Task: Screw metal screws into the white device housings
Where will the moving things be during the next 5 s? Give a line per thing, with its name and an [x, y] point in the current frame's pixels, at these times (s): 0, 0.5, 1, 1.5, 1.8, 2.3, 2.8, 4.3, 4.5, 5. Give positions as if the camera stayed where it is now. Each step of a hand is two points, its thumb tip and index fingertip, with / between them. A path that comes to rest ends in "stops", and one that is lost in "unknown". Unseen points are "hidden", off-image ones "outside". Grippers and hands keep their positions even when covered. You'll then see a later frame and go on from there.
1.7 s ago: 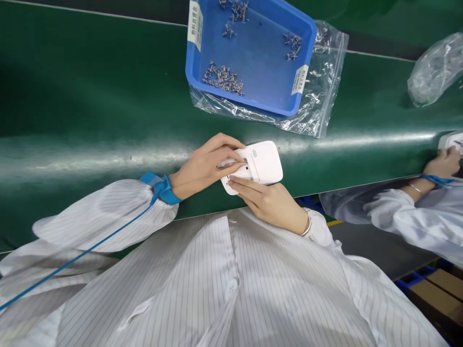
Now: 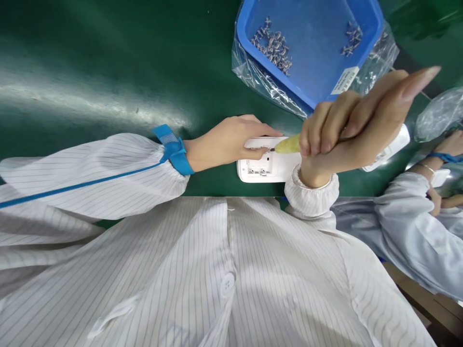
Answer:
white device housing: [269, 160] [272, 156] [292, 158] hidden hidden hidden hidden hidden hidden hidden
white device housing: [389, 149] [389, 149] [389, 149] [389, 149] [389, 149] [389, 149] [389, 149] [359, 170] [295, 166] [275, 156]
yellow screwdriver: [290, 145] [284, 145] [311, 157] [334, 167] [301, 162] [296, 160] [294, 160] hidden hidden hidden
left hand: [268, 153]/[281, 141] [266, 152]/[280, 142] [268, 157]/[289, 126] unknown
right hand: [439, 69]/[341, 78] [326, 121]/[271, 135] unknown

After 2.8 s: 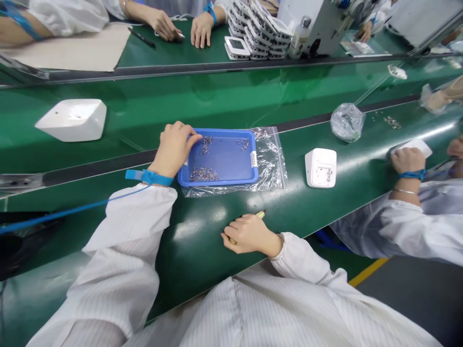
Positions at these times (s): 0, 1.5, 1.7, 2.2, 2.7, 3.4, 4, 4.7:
white device housing: [321, 168] [305, 196] [244, 228] [227, 229] [223, 233] [226, 229] stops
yellow screwdriver: [258, 216] hidden hidden hidden [259, 266] [234, 248] [204, 227] [208, 223]
left hand: [203, 139]/[198, 140] [207, 217]/[213, 216] [218, 227]/[224, 227] [220, 228]/[225, 226] [218, 227]/[220, 227] [226, 222]/[230, 210] stops
right hand: [224, 235]/[234, 237] [288, 212]/[289, 199] [232, 262]/[228, 235] [214, 267]/[212, 239] [211, 272]/[208, 243] [216, 278]/[212, 253] [204, 187]/[223, 207] [214, 178]/[224, 202]

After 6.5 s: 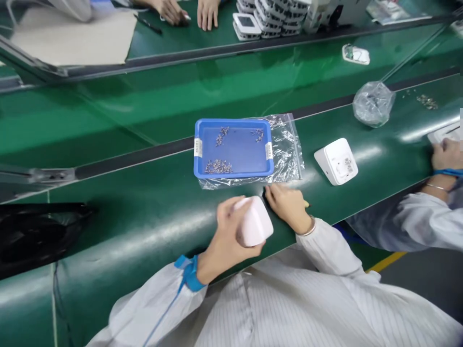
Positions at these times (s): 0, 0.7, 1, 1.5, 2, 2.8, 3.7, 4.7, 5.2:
white device housing: [252, 221] [145, 93] [145, 93] [145, 93] [145, 93] [145, 93] hidden hidden hidden
white device housing: [336, 161] [336, 161] [336, 161] [336, 161] [336, 161] [336, 159] [251, 219] [249, 220] [252, 218]
yellow screwdriver: [305, 203] [299, 200] [299, 199] [299, 199] [299, 199] hidden [284, 250] [284, 249] [254, 236]
left hand: [257, 233]/[250, 198] [208, 126]/[198, 107] [229, 130]/[227, 130] [229, 136]/[224, 136] [232, 131]/[231, 124] [225, 189]/[216, 188] [243, 222]/[247, 220] [245, 214]/[246, 202] [248, 211]/[251, 197]
right hand: [267, 187]/[273, 194] [261, 190]/[266, 198] [261, 190]/[266, 198] [260, 190]/[266, 197] [260, 189]/[266, 195] [326, 177]/[338, 165] [239, 257]/[232, 232] [241, 257]/[229, 233] [271, 219]/[255, 229]

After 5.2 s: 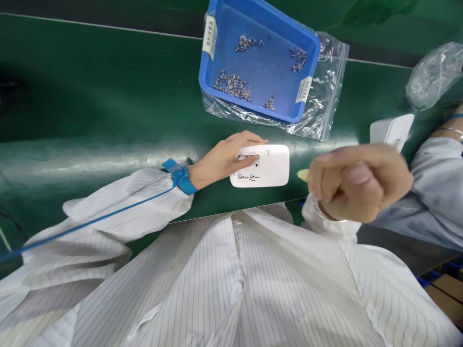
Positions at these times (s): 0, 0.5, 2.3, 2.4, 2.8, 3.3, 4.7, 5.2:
white device housing: [260, 166] [256, 166] [262, 164] [267, 165] outside hidden hidden hidden
white device housing: [391, 132] [391, 132] [391, 132] [391, 132] [391, 132] [391, 132] [255, 158] [256, 152]
yellow screwdriver: [305, 175] [264, 150] hidden [305, 159] [293, 158] [280, 157] hidden hidden
left hand: [259, 157]/[266, 142] [251, 155]/[267, 138] [259, 156]/[271, 136] [272, 174]/[281, 139] [231, 95]/outside [255, 20]/[253, 14] [245, 165]/[238, 167] [248, 173]/[242, 172]
right hand: [347, 157]/[312, 166] [314, 89]/[279, 134] unknown

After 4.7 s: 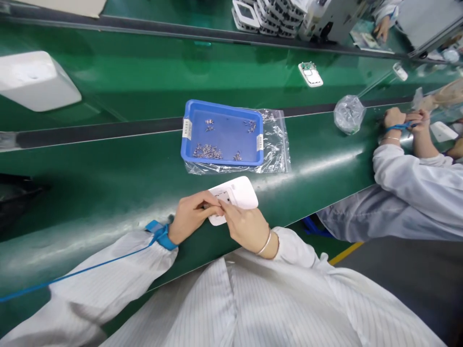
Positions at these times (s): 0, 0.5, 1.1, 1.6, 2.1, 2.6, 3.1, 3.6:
white device housing: [234, 200] [231, 195] [229, 198] [228, 197] [228, 197] [227, 197] [215, 207] [204, 212]
left hand: [225, 208]/[220, 211] [225, 215]/[222, 215] [222, 198]/[222, 198] [221, 196]/[221, 195] [221, 198]/[220, 196] [223, 195]/[220, 180] [225, 199]/[233, 181] [223, 199]/[234, 183]
right hand: [227, 215]/[219, 202] [230, 213]/[224, 213] [225, 224]/[217, 218] [224, 223]/[217, 218] [224, 223]/[216, 219] [226, 228]/[217, 220] [222, 159]/[233, 182] [224, 142]/[228, 171]

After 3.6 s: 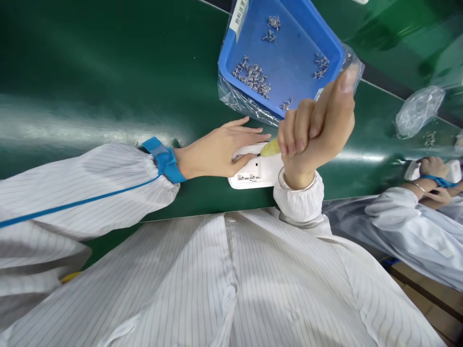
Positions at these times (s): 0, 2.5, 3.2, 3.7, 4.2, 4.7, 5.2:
right hand: [360, 62]/[310, 123] [297, 100]/[295, 101] [307, 91]/[302, 85] [296, 94]/[293, 86] [293, 99]/[289, 97] [308, 88]/[299, 101] [304, 93]/[292, 92]

